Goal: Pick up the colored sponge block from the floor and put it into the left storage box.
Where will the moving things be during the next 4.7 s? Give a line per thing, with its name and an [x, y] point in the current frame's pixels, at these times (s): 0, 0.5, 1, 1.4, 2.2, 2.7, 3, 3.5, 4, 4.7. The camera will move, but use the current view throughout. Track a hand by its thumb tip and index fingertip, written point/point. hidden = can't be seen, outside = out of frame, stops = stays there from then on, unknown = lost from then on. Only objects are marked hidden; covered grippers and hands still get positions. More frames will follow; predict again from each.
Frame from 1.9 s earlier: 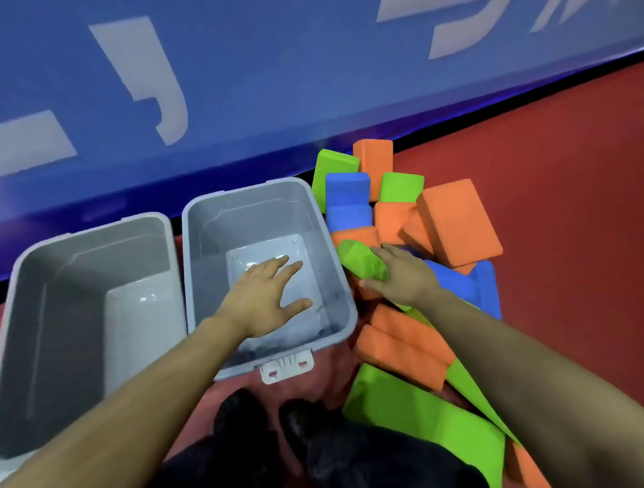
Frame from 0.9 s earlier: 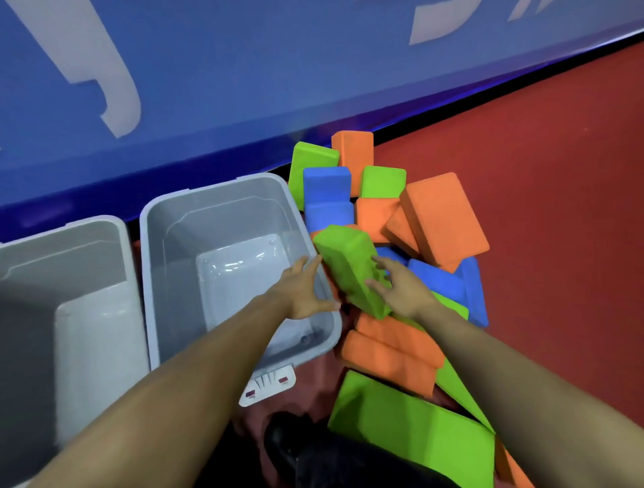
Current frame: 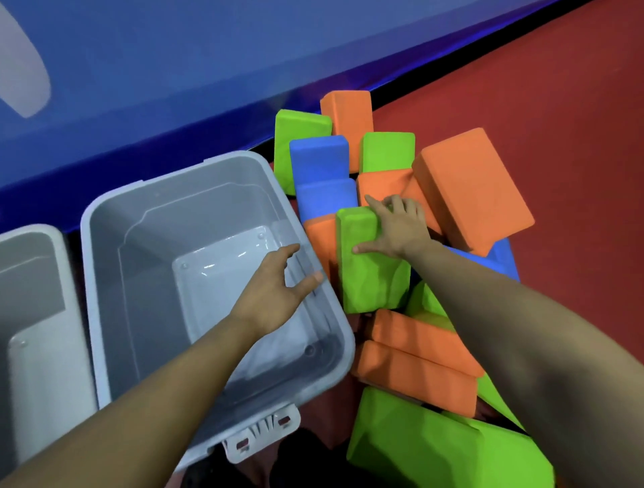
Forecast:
green sponge block: [370, 262] [376, 264] [377, 274] [379, 261] [524, 227] [251, 229] outside [22, 446] [54, 442] [47, 448]
orange sponge block: [415, 377] [415, 377] [419, 394] [427, 398] [472, 412] [141, 410] outside outside [45, 473] outside
left hand: [320, 273]/[299, 243] [394, 388]/[394, 348] [388, 417]/[371, 357] [391, 421]/[378, 369] [475, 451]/[446, 365] outside outside outside outside [219, 427]/[204, 343]
right hand: [350, 250]/[368, 196] [369, 264]/[394, 224] [369, 272]/[396, 236] [379, 269]/[421, 227] [554, 227]/outside [235, 291]/[471, 176] outside outside/[2, 418] outside/[43, 405] [254, 399]/[266, 320]

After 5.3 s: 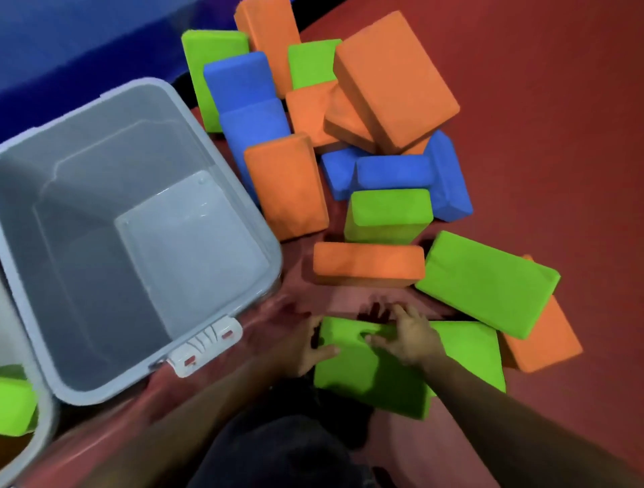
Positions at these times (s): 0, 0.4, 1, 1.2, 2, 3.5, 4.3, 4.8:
green sponge block: [370, 366] [355, 350] [299, 327] [297, 327] [221, 374] outside outside outside
orange sponge block: [368, 263] [368, 263] [368, 263] [384, 262] [381, 216] outside outside [1, 315]
left hand: [340, 354]/[334, 329] [357, 346]/[339, 320] [326, 307]/[302, 290] [313, 314]/[284, 287] [259, 322]/[233, 294] outside outside [65, 290]/[54, 247]
right hand: [363, 337]/[389, 304] [369, 291]/[385, 312] [330, 264]/[317, 246] [330, 284]/[322, 247] [373, 234]/[390, 182] outside outside [114, 284]/[114, 237]

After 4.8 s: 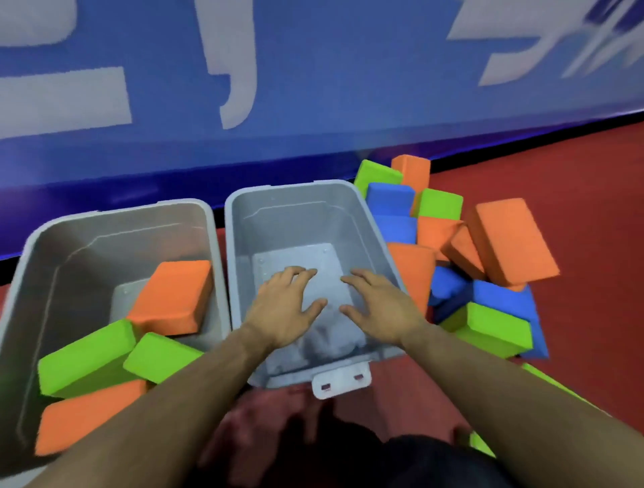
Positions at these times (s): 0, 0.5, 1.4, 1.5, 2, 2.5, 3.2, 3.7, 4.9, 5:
green sponge block: [489, 329] [475, 336] [500, 368] [505, 360] [426, 263] outside [74, 298] [68, 313] stops
blue sponge block: [495, 300] [495, 300] [494, 320] [501, 310] [470, 192] [172, 231] [156, 302] [163, 311] stops
green sponge block: [553, 383] [553, 383] [553, 383] [553, 383] [553, 383] [553, 383] [553, 383] [553, 383] [553, 383] [629, 429]
left hand: [325, 297]/[314, 267] [479, 347]/[459, 316] [503, 376]/[487, 341] [509, 370]/[492, 335] [413, 299]/[404, 227] outside [86, 314]/[46, 306] [134, 345]/[99, 328] [521, 400]/[493, 369] [512, 421]/[487, 389]
right hand: [341, 305]/[343, 274] [490, 344]/[507, 307] [506, 334]/[530, 305] [510, 321]/[538, 295] [478, 214]/[513, 169] [167, 271]/[183, 206] [171, 329]/[156, 281] [230, 348]/[223, 284] [577, 441]/[607, 421] [582, 447]/[636, 439]

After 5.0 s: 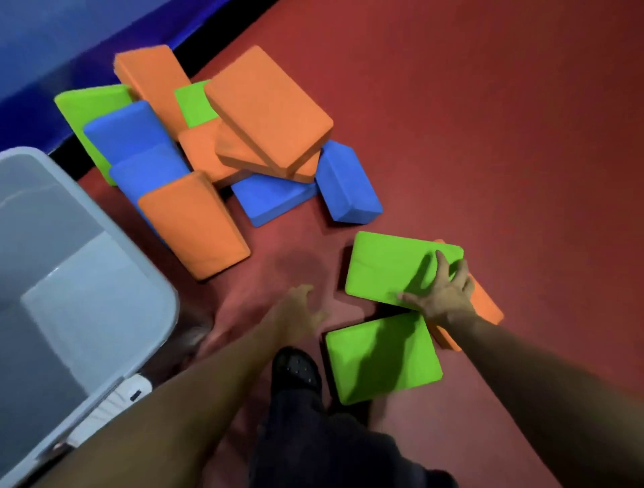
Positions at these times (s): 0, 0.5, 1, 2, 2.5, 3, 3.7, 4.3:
green sponge block: [382, 357] [386, 359] [370, 340] outside outside outside outside outside
green sponge block: [401, 270] [397, 273] [398, 257] outside outside outside outside outside
left hand: [328, 314]/[308, 292] [351, 352]/[333, 344] [358, 327]/[338, 319] unknown
right hand: [396, 294]/[440, 254] [411, 284]/[449, 290] [405, 264]/[438, 269] unknown

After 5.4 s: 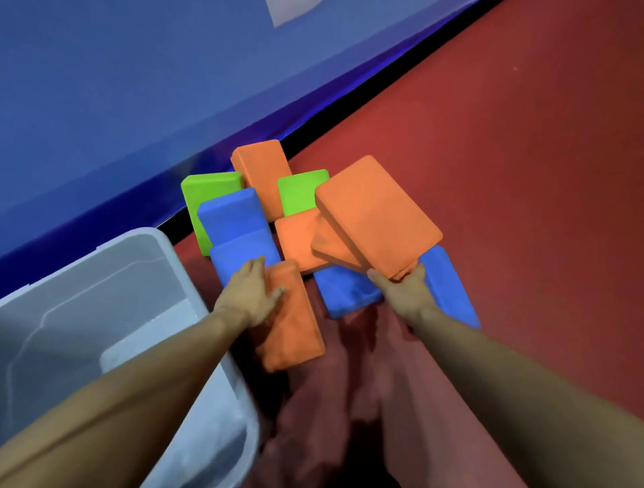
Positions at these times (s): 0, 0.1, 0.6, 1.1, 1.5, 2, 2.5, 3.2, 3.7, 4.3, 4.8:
orange sponge block: [288, 317] [289, 315] [299, 317] [215, 318] hidden hidden outside outside outside stops
orange sponge block: [378, 214] [379, 215] [378, 217] [304, 192] outside outside outside outside stops
left hand: [283, 286]/[257, 256] [283, 288]/[257, 259] [308, 306]/[281, 283] [201, 316]/[134, 280] unknown
right hand: [371, 277]/[413, 263] [368, 258]/[405, 261] [381, 236]/[401, 259] [306, 239]/[358, 246] outside/[12, 364] outside outside outside outside outside [558, 440]/[585, 398]

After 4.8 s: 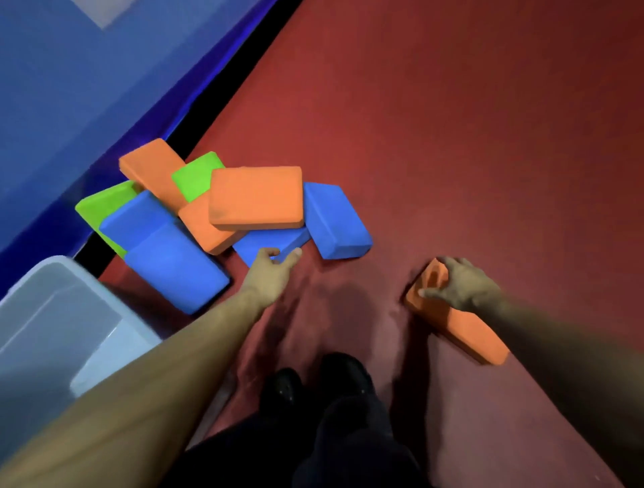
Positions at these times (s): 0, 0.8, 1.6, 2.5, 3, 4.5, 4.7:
orange sponge block: [257, 197] [259, 187] outside outside outside hidden hidden
orange sponge block: [456, 314] [452, 325] [11, 324] [53, 431] [102, 435] hidden hidden
orange sponge block: [205, 225] [205, 225] [205, 225] [205, 225] [205, 225] [247, 200] [243, 205]
left hand: [302, 249]/[281, 256] [288, 198]/[284, 211] outside outside/[23, 456] [85, 390]/[75, 362] [240, 206]/[234, 232] [239, 215]/[235, 233]
right hand: [416, 295]/[439, 260] [414, 299]/[449, 274] [56, 313]/[148, 252] [72, 407]/[94, 376] [143, 343]/[170, 304] [311, 256]/[324, 213] [312, 253]/[325, 214]

